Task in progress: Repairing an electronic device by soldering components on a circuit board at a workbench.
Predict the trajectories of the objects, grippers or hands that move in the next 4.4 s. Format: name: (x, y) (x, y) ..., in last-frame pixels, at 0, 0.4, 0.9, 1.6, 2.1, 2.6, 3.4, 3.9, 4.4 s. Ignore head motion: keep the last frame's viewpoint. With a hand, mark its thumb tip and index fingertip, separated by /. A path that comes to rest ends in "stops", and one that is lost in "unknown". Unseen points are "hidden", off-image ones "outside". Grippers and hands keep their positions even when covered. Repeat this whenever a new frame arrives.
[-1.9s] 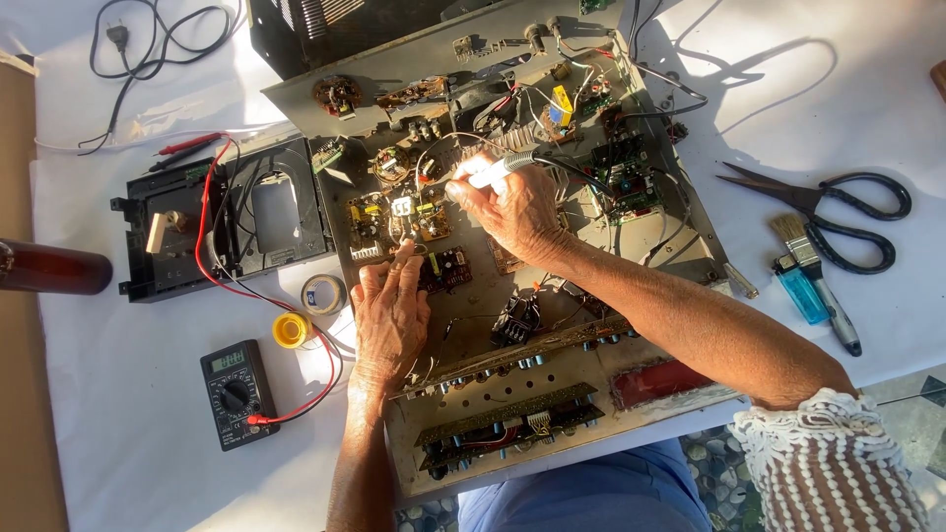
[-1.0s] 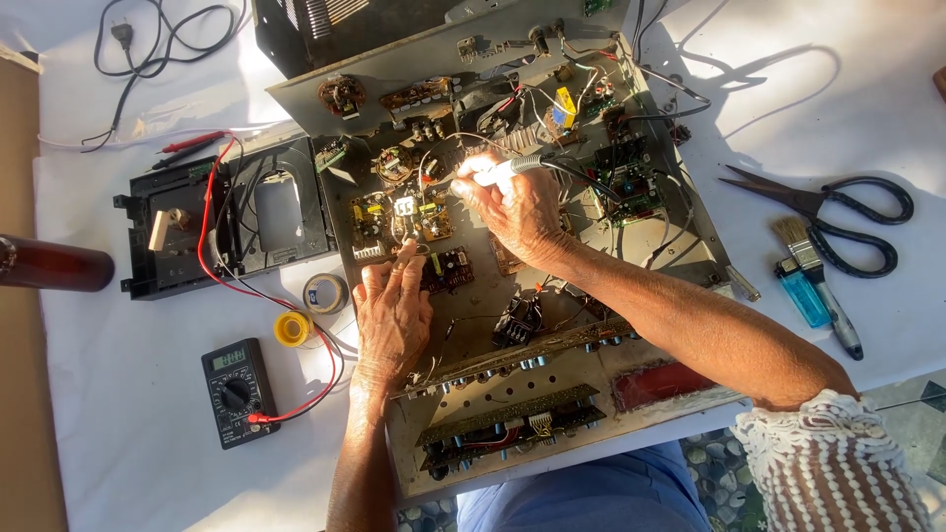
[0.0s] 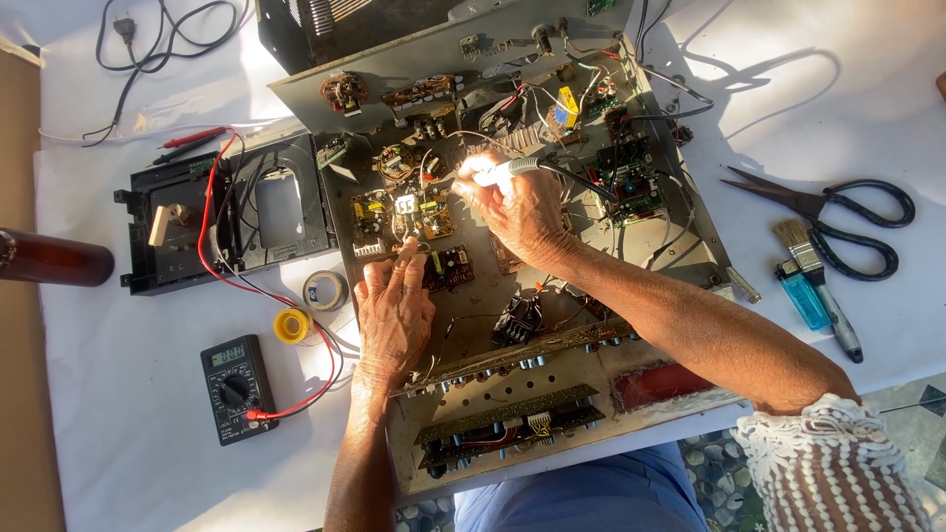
white and grey soldering iron: (486, 177) (486, 180) (484, 182) (485, 182) (502, 167) (492, 191) (494, 185) (482, 202) (482, 215)
left hand: (421, 294)/(423, 259) (420, 295)/(423, 260) (419, 296)/(422, 258) (420, 290)/(422, 260) (422, 291)/(423, 256) (422, 292)/(421, 283) (419, 315)/(424, 298) stops
right hand: (470, 173)/(469, 178) (466, 180)/(467, 182) (458, 181)/(471, 165) (455, 193)/(468, 180) (470, 169)/(486, 171) (461, 202)/(473, 207) (463, 200)/(474, 207) (449, 209)/(466, 217) (449, 220)/(476, 230)

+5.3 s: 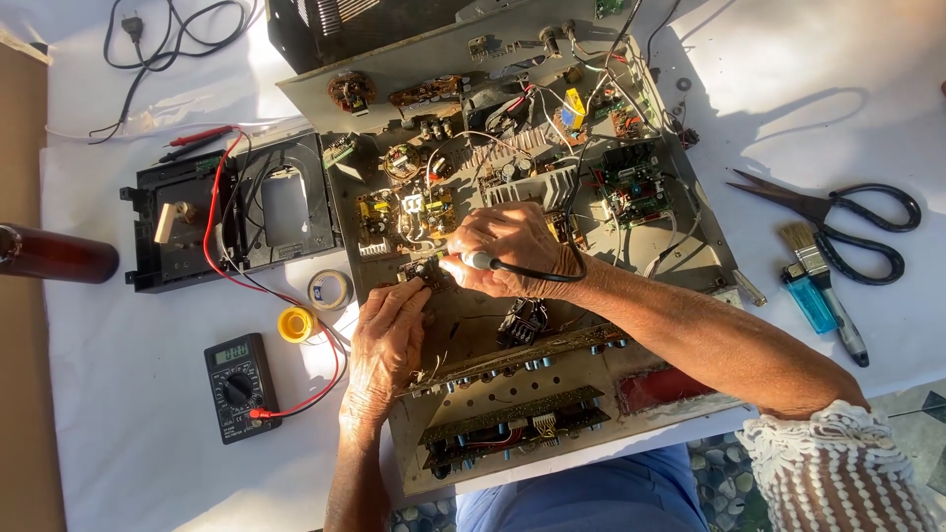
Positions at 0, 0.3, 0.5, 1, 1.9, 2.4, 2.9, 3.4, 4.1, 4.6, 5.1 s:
white and grey soldering iron: (467, 259) (461, 280) (458, 273) (488, 205) (496, 197) (484, 264) (510, 298) (532, 324) (643, 188) (794, 145) (793, 170)
left hand: (417, 311)/(427, 293) (417, 312)/(427, 293) (415, 312)/(426, 292) (419, 313)/(428, 293) (416, 312)/(423, 295) (388, 406)/(408, 367) (404, 385)/(414, 373) (402, 387)/(414, 374) (404, 387)/(416, 379) stops
right hand: (444, 260)/(459, 256) (439, 274)/(461, 267) (434, 279)/(455, 268) (455, 217)/(474, 219) (462, 207)/(476, 209) (455, 268)/(462, 256) (489, 293)/(473, 281) (503, 312)/(506, 309) (631, 203)/(611, 196) (851, 114)/(807, 127) unknown

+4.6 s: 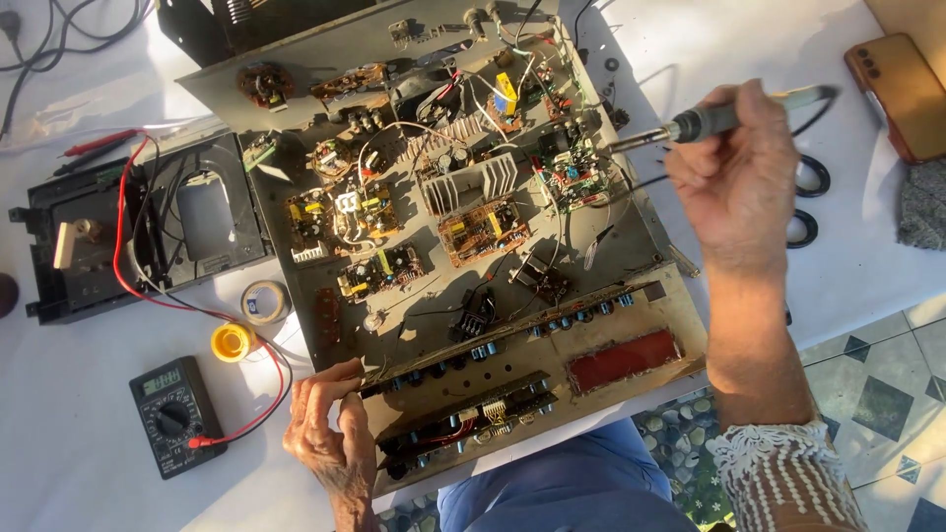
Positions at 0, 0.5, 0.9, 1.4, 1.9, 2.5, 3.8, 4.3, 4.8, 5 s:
white and grey soldering iron: (704, 123) (708, 145) (711, 158) (646, 168) stops
left hand: (348, 398)/(362, 389) (347, 400)/(363, 392) (348, 397)/(363, 386) (352, 401)/(364, 383) (366, 392)/(370, 379) (367, 387)/(371, 369) (506, 337)/(465, 290) (458, 275)/(449, 234) (446, 264)/(452, 241) (451, 274)/(451, 240)

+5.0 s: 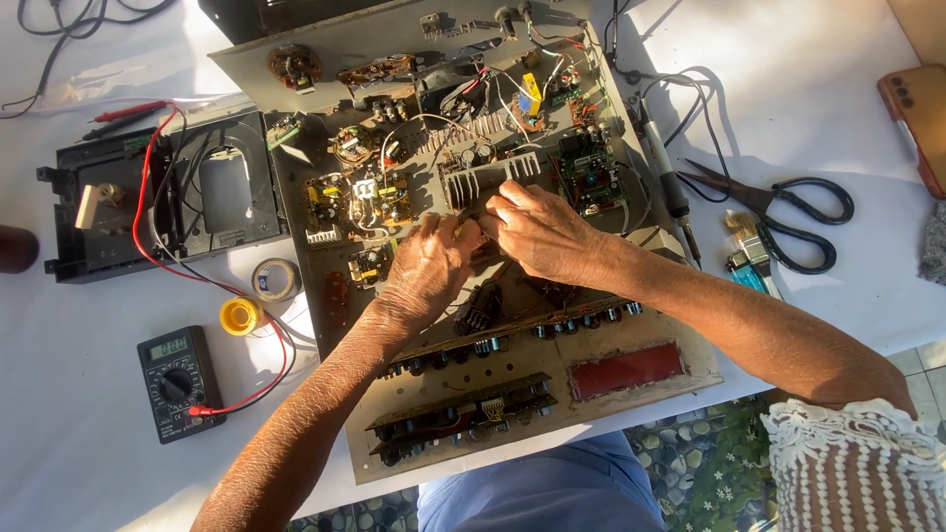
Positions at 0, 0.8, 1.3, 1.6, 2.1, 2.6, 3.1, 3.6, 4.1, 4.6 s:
thin black wire: hidden (507, 269) (511, 260) (513, 260) (502, 247) (495, 259) (484, 274) (481, 260) (513, 248) (534, 251)
left hand: (465, 267)/(468, 233) (484, 276)/(478, 260) (494, 282)/(495, 275) (487, 277)/(484, 281) (490, 263)/(488, 265) (486, 275)/(475, 278) (458, 276)/(452, 271) (442, 270)/(443, 277) (484, 264)/(494, 266) (509, 246)/(514, 263)
right hand: (510, 238)/(519, 239) (536, 270)/(544, 246) (538, 291)/(544, 262) (540, 285)/(535, 263) (531, 258)/(513, 249) (517, 261)/(510, 262) (511, 266)/(510, 268) (535, 241)/(542, 242) (540, 229)/(552, 249) (552, 226)/(558, 243)

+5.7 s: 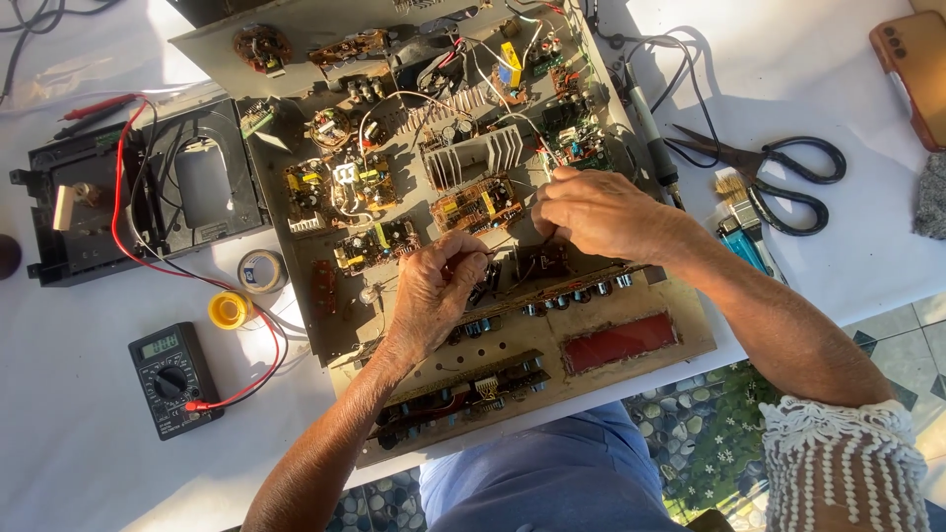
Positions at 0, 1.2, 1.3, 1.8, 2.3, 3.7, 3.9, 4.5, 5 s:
left hand: (485, 255)/(490, 258) (480, 257)/(487, 263) (472, 255)/(480, 262) (492, 267)/(498, 271) (494, 274)/(494, 276) (476, 264)/(479, 266) (481, 263)/(484, 267) (488, 265)/(491, 271) (478, 260)/(481, 268)
right hand: (557, 222)/(547, 226) (510, 237)/(510, 240) (508, 239)/(511, 242) (503, 244)/(496, 239) (527, 231)/(527, 230) (512, 252)/(521, 244) (499, 259)/(503, 256) (507, 243)/(516, 248) (512, 256)/(512, 244)

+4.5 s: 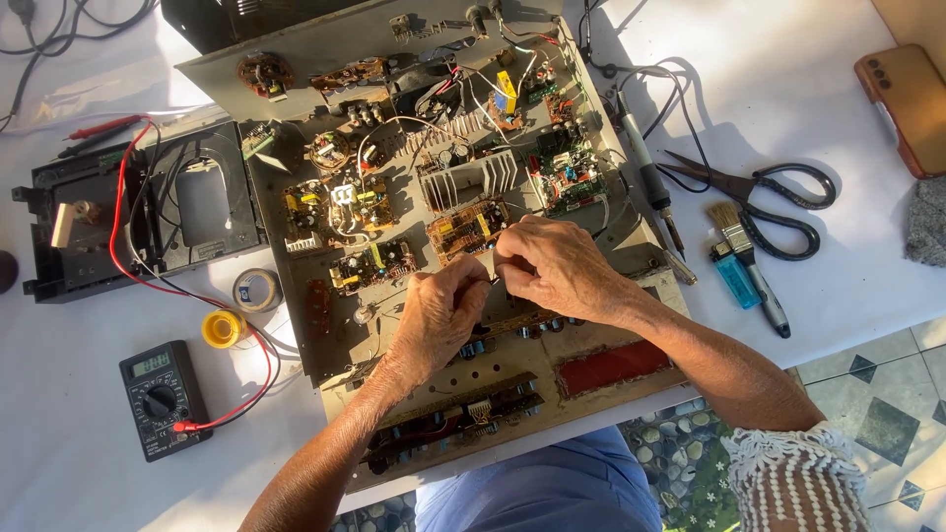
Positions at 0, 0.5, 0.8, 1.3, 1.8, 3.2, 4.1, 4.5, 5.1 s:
left hand: (484, 285)/(487, 291) (473, 280)/(477, 288) (479, 290)/(480, 294) (479, 279)/(481, 288) (486, 271)/(488, 274) (504, 279)/(510, 283) stops
right hand: (502, 263)/(512, 269) (507, 276)/(508, 265) (521, 261)/(515, 259) (534, 250)/(533, 252) (507, 270)/(508, 266) (519, 253)/(508, 251) (520, 261)/(509, 264) (521, 257)/(516, 268) (512, 278)/(505, 271)

